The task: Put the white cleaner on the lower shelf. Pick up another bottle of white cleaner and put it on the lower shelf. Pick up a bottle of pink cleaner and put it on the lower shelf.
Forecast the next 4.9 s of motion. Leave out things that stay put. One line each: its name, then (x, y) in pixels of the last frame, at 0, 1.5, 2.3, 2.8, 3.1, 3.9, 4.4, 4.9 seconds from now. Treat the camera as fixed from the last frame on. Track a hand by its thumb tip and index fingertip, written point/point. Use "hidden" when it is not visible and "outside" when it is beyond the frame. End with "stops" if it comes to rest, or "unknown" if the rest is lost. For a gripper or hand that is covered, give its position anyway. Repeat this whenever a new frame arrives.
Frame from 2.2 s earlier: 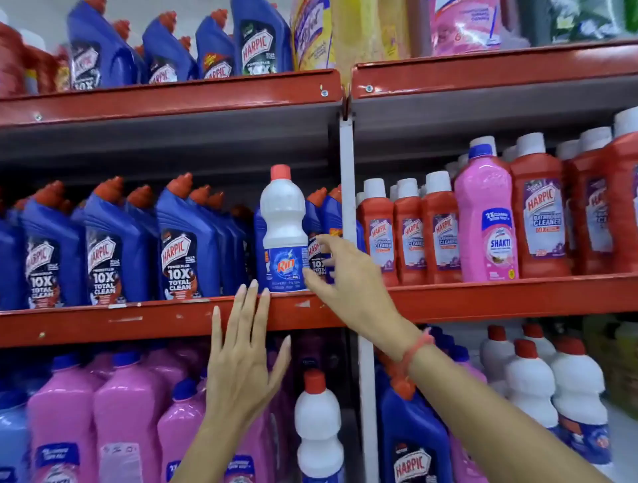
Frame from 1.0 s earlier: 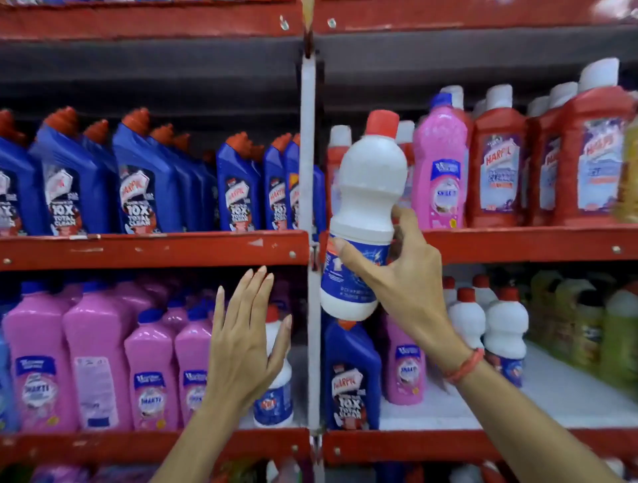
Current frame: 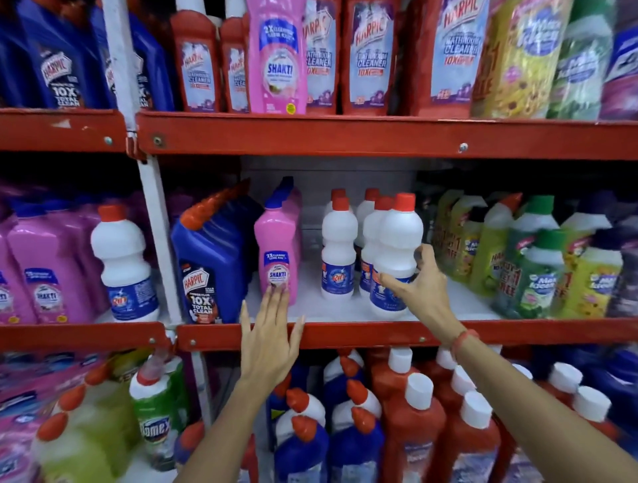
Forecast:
white bottle with red cap: (124, 264) (120, 262) (128, 251) (307, 256) (338, 254) (337, 263) stops
pink Shakti bottle with blue cap: (277, 42) (277, 42) (277, 42) (277, 42) (277, 42) (277, 42) (274, 33) outside
left hand: (300, 315)/(284, 292) (106, 340)/(109, 311) (114, 339)/(124, 312) (260, 326)/(263, 303) (286, 329)/(281, 308) (277, 260)/(269, 222) (230, 180)/(218, 138) (225, 191)/(212, 145)
right hand: (379, 277)/(404, 253) (98, 283)/(136, 257) (95, 275)/(140, 244) (285, 282)/(319, 252) (323, 279)/(345, 250) (311, 191)/(343, 154) (237, 77)/(303, 8) (218, 16)/outside

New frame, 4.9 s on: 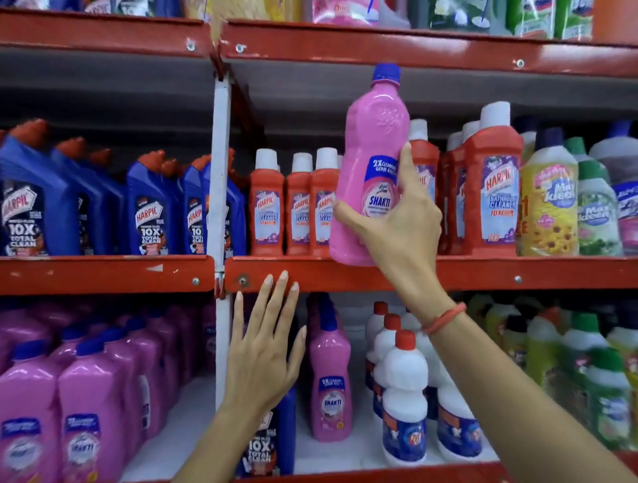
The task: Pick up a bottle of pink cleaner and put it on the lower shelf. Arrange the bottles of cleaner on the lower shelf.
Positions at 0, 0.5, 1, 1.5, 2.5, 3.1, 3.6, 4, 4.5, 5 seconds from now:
pink Shakti bottle with blue cap: (371, 169) (350, 354) (340, 395) (351, 401) (350, 399) (350, 399) (350, 399) (349, 399) (337, 401) (338, 402)
left hand: (302, 327)/(292, 284) (297, 341)/(287, 295) (297, 342)/(287, 297) (346, 374)/(338, 329) (460, 423)/(439, 395) (408, 439)/(391, 406) (347, 448)/(351, 436) (325, 443)/(323, 414) (312, 431)/(318, 422) (324, 435)/(316, 418)
right hand: (334, 201)/(411, 144) (317, 402)/(372, 331) (319, 441)/(355, 382) (345, 463)/(377, 378) (499, 401)/(459, 393) (438, 405)/(414, 401) (421, 432)/(408, 419) (377, 410)/(356, 422) (366, 428)/(349, 439) (369, 426)/(353, 429)

